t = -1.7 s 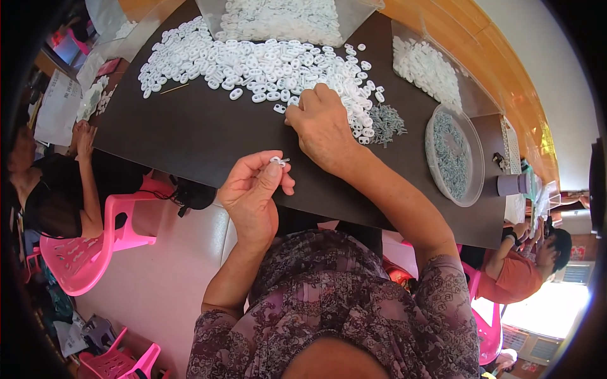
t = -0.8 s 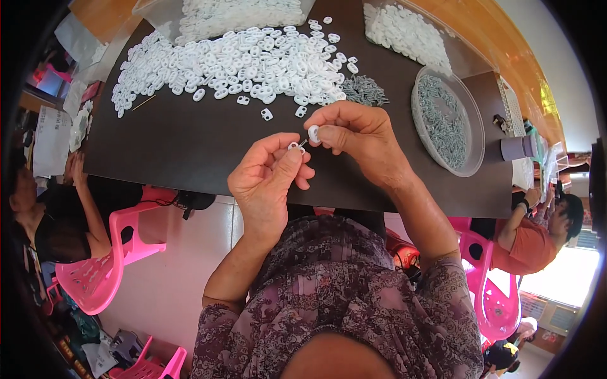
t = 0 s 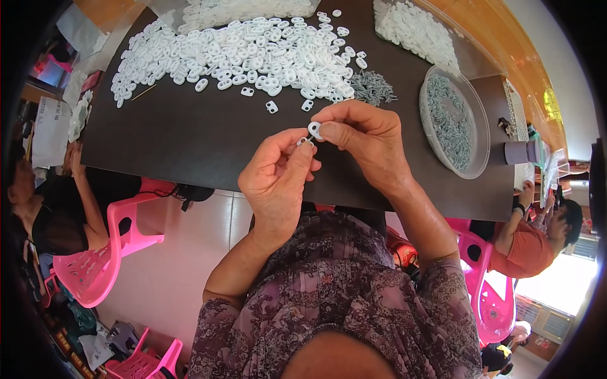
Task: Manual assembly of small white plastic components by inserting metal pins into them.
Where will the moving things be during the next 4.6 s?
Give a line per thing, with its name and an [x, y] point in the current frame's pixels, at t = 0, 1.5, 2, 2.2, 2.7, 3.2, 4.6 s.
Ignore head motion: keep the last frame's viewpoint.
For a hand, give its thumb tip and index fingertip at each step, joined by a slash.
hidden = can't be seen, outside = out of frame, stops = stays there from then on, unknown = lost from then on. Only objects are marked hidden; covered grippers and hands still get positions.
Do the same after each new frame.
white plastic insert with metal pin: [304, 142] [314, 147] [311, 152] [312, 155] [309, 159] [305, 160] [310, 165]
white oval plastic shell: [316, 131] [316, 143] [314, 145] [312, 148] [308, 154] stops
left hand: [308, 147]/[306, 129] [305, 147]/[306, 128] [303, 152]/[303, 131] [302, 155]/[304, 136] [297, 161]/[299, 144] [292, 158]/[297, 146] [297, 166]/[300, 147]
right hand: [325, 128]/[319, 122] [320, 156]/[321, 135] [317, 159]/[321, 134] [315, 162]/[321, 136] [311, 163]/[316, 139] [311, 164]/[313, 141] [308, 170]/[317, 147]

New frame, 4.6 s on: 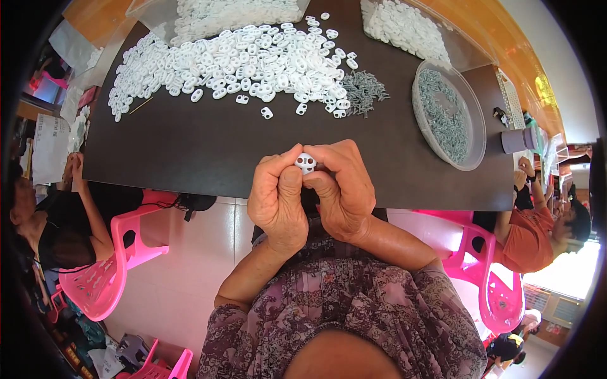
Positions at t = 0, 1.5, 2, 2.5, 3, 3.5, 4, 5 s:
white plastic insert with metal pin: [306, 168] [300, 174] [409, 39] hidden hidden hidden hidden hidden
white oval plastic shell: [305, 160] [300, 171] [409, 37] hidden hidden hidden hidden hidden
white two-hole plastic insert: [267, 113] [267, 113] [267, 113] [268, 124] [269, 136] [309, 152] [305, 152] [300, 152]
left hand: [295, 169]/[296, 151] [288, 173]/[290, 160] [254, 127]/[264, 108] [260, 115]/[263, 109] [266, 142]/[269, 134] [307, 156]/[306, 148] [304, 156]/[302, 148] [302, 157]/[297, 149]
right hand: [305, 172]/[312, 150] [299, 176]/[305, 159] [414, 47]/[417, 35] outside [357, 120]/[349, 117] [351, 106]/[348, 101] [356, 122]/[349, 119] [363, 121]/[354, 116]

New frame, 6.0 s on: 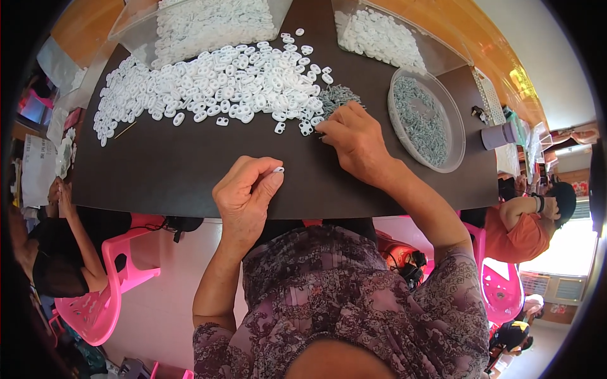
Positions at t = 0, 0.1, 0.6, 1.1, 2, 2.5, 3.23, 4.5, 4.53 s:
white two-hole plastic insert: [279, 170] [278, 169] [273, 165] [286, 174] [284, 174] [284, 173] [272, 175] [362, 173] [367, 173]
small metal pin: [321, 136] [321, 137] [310, 154] [295, 175] [292, 174] [291, 174] [287, 173] [384, 184] [388, 184]
right hand: [331, 138]/[328, 132] [333, 139]/[329, 133] [326, 140]/[328, 140] [305, 176]/[305, 168] [297, 177]/[298, 168] [297, 174]/[297, 160] [296, 175]/[297, 159] [386, 186]/[398, 175] [389, 186]/[402, 175]

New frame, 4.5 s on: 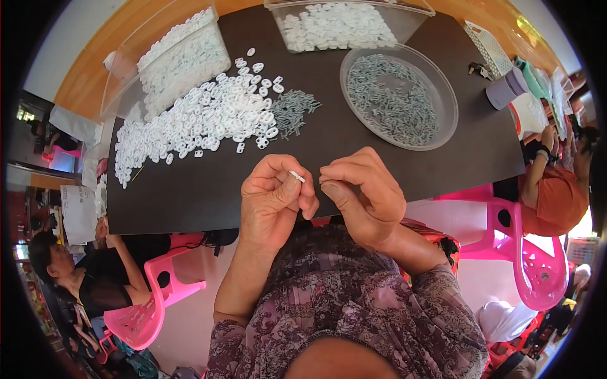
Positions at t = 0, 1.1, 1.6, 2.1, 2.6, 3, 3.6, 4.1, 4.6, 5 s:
white two-hole plastic insert: [297, 175] [332, 160] [313, 177] [292, 185] [277, 194] [271, 195] [257, 186] stops
small metal pin: [321, 182] [342, 162] [319, 179] [299, 186] [285, 195] [279, 192] hidden hidden hidden hidden
left hand: [293, 173]/[297, 170] [330, 159]/[330, 153] [311, 180]/[312, 173] [291, 186]/[293, 181] [275, 195]/[279, 189] [271, 196]/[272, 190] [250, 185]/[257, 177] [251, 186]/[261, 174] [254, 183]/[262, 175] unknown
right hand: [329, 183]/[330, 170] [351, 164]/[352, 147] [325, 180]/[329, 163] [306, 186]/[307, 173] [294, 193]/[291, 179] [287, 193]/[283, 184] [289, 179]/[278, 173] [285, 176]/[277, 166] stops

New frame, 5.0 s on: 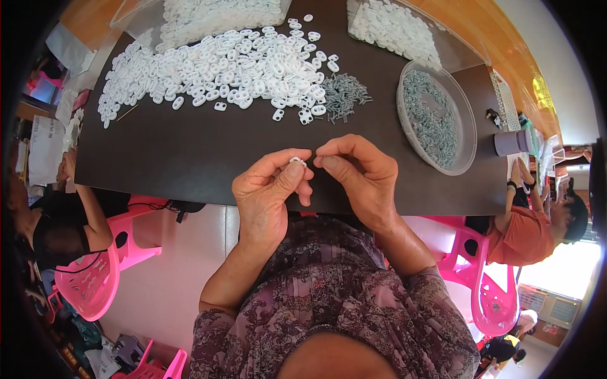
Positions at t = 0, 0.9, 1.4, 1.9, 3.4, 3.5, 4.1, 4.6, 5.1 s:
white two-hole plastic insert: [297, 160] [297, 163] [297, 166] [299, 168] [295, 170] [295, 171] [289, 167] [291, 165] [283, 168]
right hand: [326, 161]/[322, 152] [323, 159]/[322, 148] [320, 163]/[317, 152] [316, 167]/[314, 162] [309, 172]/[306, 165] [309, 172]/[306, 166] [305, 172]/[301, 163] [311, 156]/[305, 148] [308, 170]/[302, 154]

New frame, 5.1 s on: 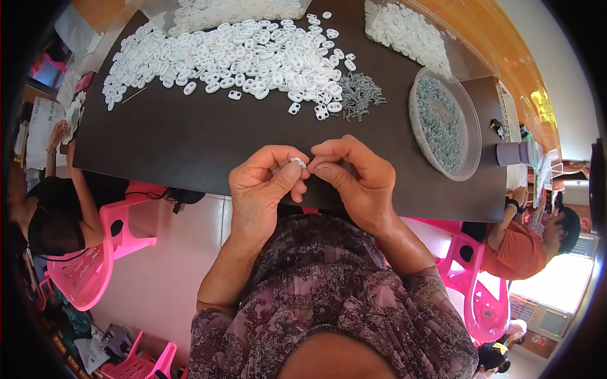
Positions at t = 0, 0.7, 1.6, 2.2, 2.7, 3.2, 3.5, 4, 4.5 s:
white two-hole plastic insert: [298, 162] [315, 159] [380, 163] [377, 160] hidden hidden hidden hidden hidden
left hand: [299, 162]/[303, 156] [317, 159]/[324, 156] [378, 158]/[383, 159] [376, 159]/[379, 152] [443, 150]/[437, 154] [510, 58]/[505, 57] [498, 32]/[495, 27] [395, 49]/[402, 44] [285, 112]/[282, 105]
right hand: [322, 166]/[318, 150] [334, 189]/[329, 166] [401, 173]/[408, 160] [393, 173]/[401, 158] [395, 183]/[406, 178] [391, 185]/[401, 177] [389, 194]/[399, 184] [389, 188]/[396, 179] [392, 184]/[396, 179]

